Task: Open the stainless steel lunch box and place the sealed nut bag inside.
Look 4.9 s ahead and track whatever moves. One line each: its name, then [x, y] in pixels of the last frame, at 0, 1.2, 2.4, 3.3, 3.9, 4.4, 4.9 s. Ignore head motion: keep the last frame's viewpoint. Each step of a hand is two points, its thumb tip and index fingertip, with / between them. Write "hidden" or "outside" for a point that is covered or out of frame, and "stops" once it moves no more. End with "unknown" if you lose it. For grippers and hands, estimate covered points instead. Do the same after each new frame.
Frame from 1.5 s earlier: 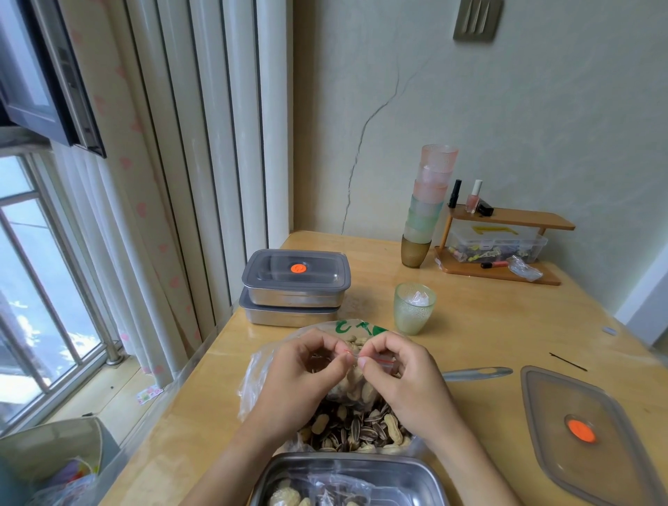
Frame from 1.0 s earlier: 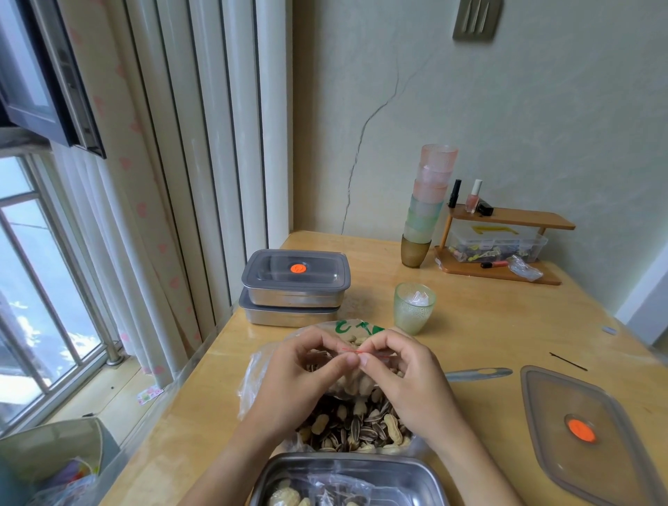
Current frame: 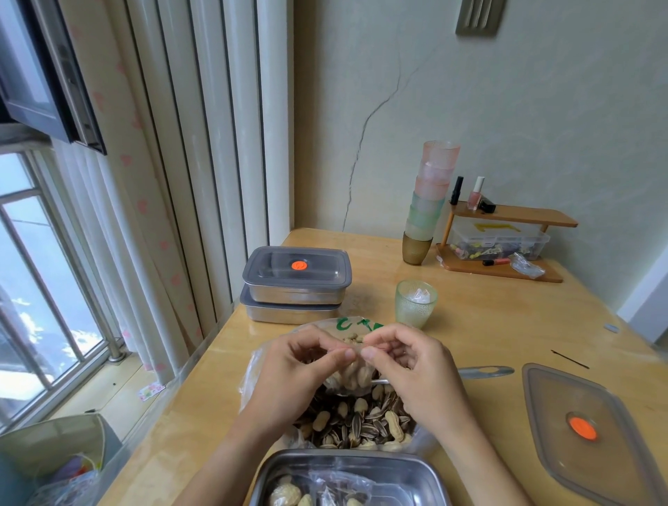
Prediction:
small clear zip bag of nuts: [353, 373] [366, 373] outside hidden hidden hidden [398, 496]
left hand: [353, 352]/[348, 354] [359, 379]/[360, 338] outside/[377, 481] [276, 369]/[286, 368] [277, 370]/[285, 370] [278, 369]/[284, 368] [270, 363]/[279, 348]
right hand: [365, 351]/[365, 347] [381, 346]/[370, 337] outside [431, 280]/[421, 292] [414, 292]/[437, 294] [431, 276]/[435, 274] [418, 295]/[408, 291]

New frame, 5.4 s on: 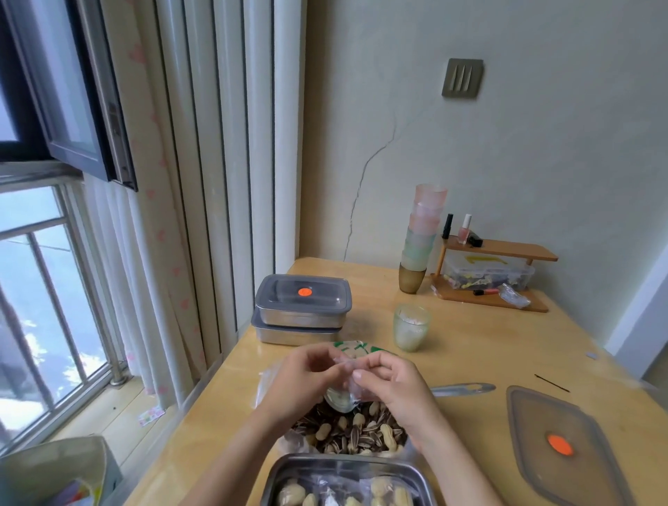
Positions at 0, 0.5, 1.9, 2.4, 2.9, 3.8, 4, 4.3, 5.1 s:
small clear zip bag with red seal line: [348, 378] [347, 368] [335, 362] [347, 371] [346, 372] [349, 375] [353, 375] [348, 383] [338, 378]
left hand: [351, 364]/[348, 370] [343, 359]/[330, 373] [341, 368]/[346, 369] [344, 368]/[342, 368] [342, 374]/[340, 372] [341, 385]/[338, 388] [338, 382]/[335, 384] [374, 417]/[366, 349] [356, 394]/[354, 345]
right hand: [355, 376]/[354, 373] [363, 362]/[365, 355] [346, 373]/[349, 374] [357, 366]/[353, 371] [357, 373]/[353, 378] [359, 375]/[361, 369] [368, 373]/[370, 371] [368, 368]/[358, 385] [353, 371]/[341, 355]

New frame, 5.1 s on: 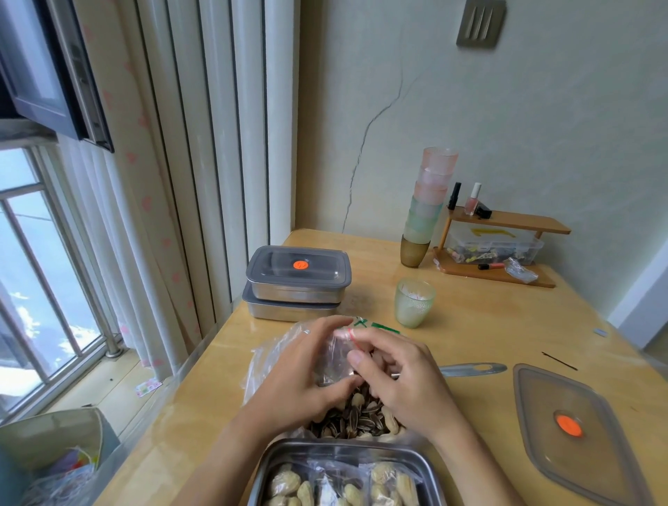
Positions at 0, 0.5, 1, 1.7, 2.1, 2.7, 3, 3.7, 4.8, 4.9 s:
small clear zip bag with red seal line: [336, 358] [327, 362] [294, 349] [303, 337] [294, 344] [324, 355] [329, 357] [335, 350] [326, 348] [327, 347]
long metal spoon: [453, 371] [453, 371] [404, 374] [421, 365] [415, 362] [443, 346] [436, 343] [391, 319] [380, 323] [395, 311]
left hand: [356, 375]/[354, 323] [344, 364]/[337, 349] [315, 347]/[305, 354] [333, 339]/[332, 339] [308, 353]/[298, 329] [352, 377]/[324, 342] [361, 385]/[330, 350] [359, 360]/[335, 340] [357, 350]/[335, 336] [356, 351]/[334, 336]
right hand: [353, 351]/[340, 334] [349, 363]/[336, 351] [484, 357]/[479, 367] [449, 329]/[439, 344] [445, 338]/[434, 348] [488, 310]/[471, 322] [480, 303]/[463, 315] [400, 267]/[396, 292] [396, 277]/[389, 292] [413, 260]/[406, 281]

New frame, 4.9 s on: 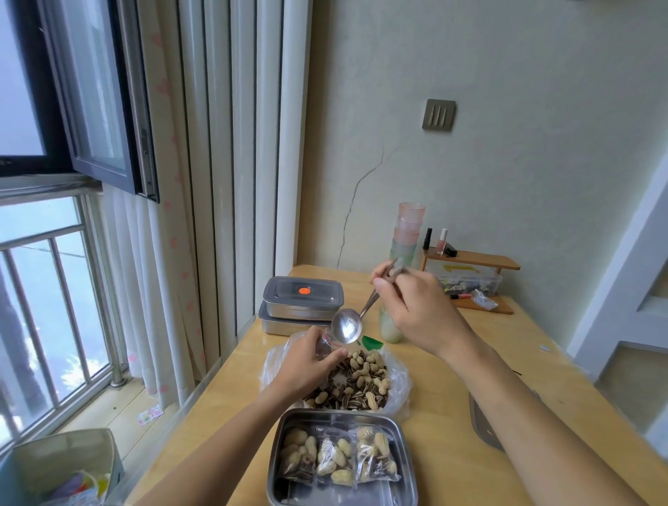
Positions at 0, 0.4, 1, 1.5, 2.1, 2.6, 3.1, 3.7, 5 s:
small clear zip bag with red seal line: [326, 347] [313, 338] [323, 353] [327, 352] [327, 348] [316, 339] [316, 339] [325, 352] [329, 346]
long metal spoon: [367, 305] [386, 339] [381, 355] [406, 332] [367, 318] [396, 340] [386, 357] [380, 353] [362, 319]
left hand: [347, 349]/[331, 340] [330, 332]/[314, 334] [340, 353]/[324, 346] [344, 358]/[328, 342] [350, 356]/[333, 345] [329, 334]/[319, 340] [328, 333]/[321, 338] [341, 352]/[326, 346] [346, 350]/[332, 341]
right hand: [379, 277]/[376, 291] [409, 307]/[403, 326] [398, 327]/[392, 340] [441, 309]/[427, 315] [381, 303]/[377, 311] [418, 302]/[414, 318] [418, 323]/[410, 338] [396, 335]/[392, 345] [374, 314]/[371, 317]

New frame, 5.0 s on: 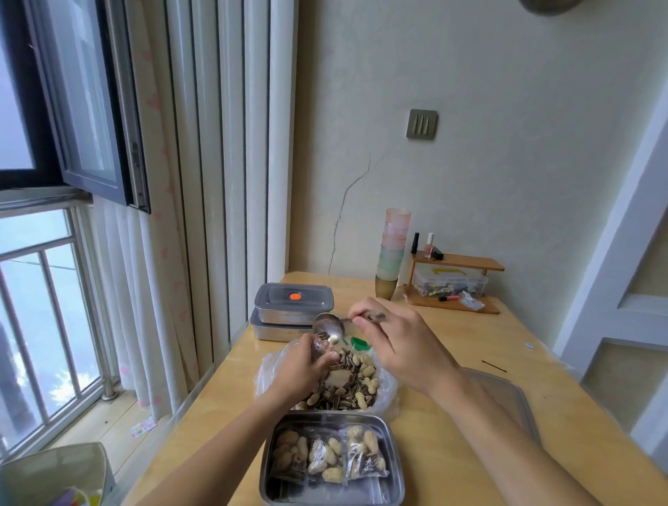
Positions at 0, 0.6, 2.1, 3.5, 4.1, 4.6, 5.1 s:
small clear zip bag with red seal line: [319, 349] [307, 343] [325, 357] [312, 354] [323, 346] [324, 351] [338, 369]
long metal spoon: [348, 320] [378, 331] [393, 347] [374, 365] [395, 335] stops
left hand: [336, 352]/[322, 344] [319, 341]/[310, 342] [340, 363]/[329, 352] [331, 351]/[310, 350] [342, 350]/[326, 331] [341, 363]/[326, 323] [336, 346]/[333, 333]
right hand: [358, 315]/[355, 318] [405, 297]/[400, 311] [420, 332]/[412, 341] [410, 340]/[398, 354] [356, 342]/[358, 361] [336, 348]/[337, 351] [347, 353]/[347, 355]

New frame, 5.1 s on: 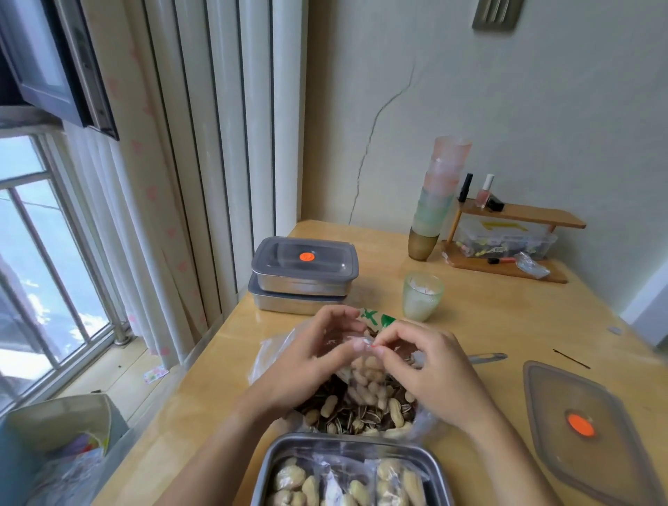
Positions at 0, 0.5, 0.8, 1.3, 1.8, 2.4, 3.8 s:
small clear zip bag with red seal line: [365, 373] [359, 370] [363, 366] [375, 364] [363, 369] stops
left hand: [363, 341]/[359, 318] [341, 316]/[356, 316] [348, 332]/[359, 317] [355, 347]/[353, 343] [352, 335]/[358, 337] [354, 338]/[356, 343] [362, 338]/[366, 342]
right hand: [379, 349]/[379, 355] [375, 347]/[371, 353] [381, 338]/[379, 344] [390, 331]/[383, 333] [372, 354]/[363, 345] [375, 348]/[370, 356] [375, 339]/[375, 345]

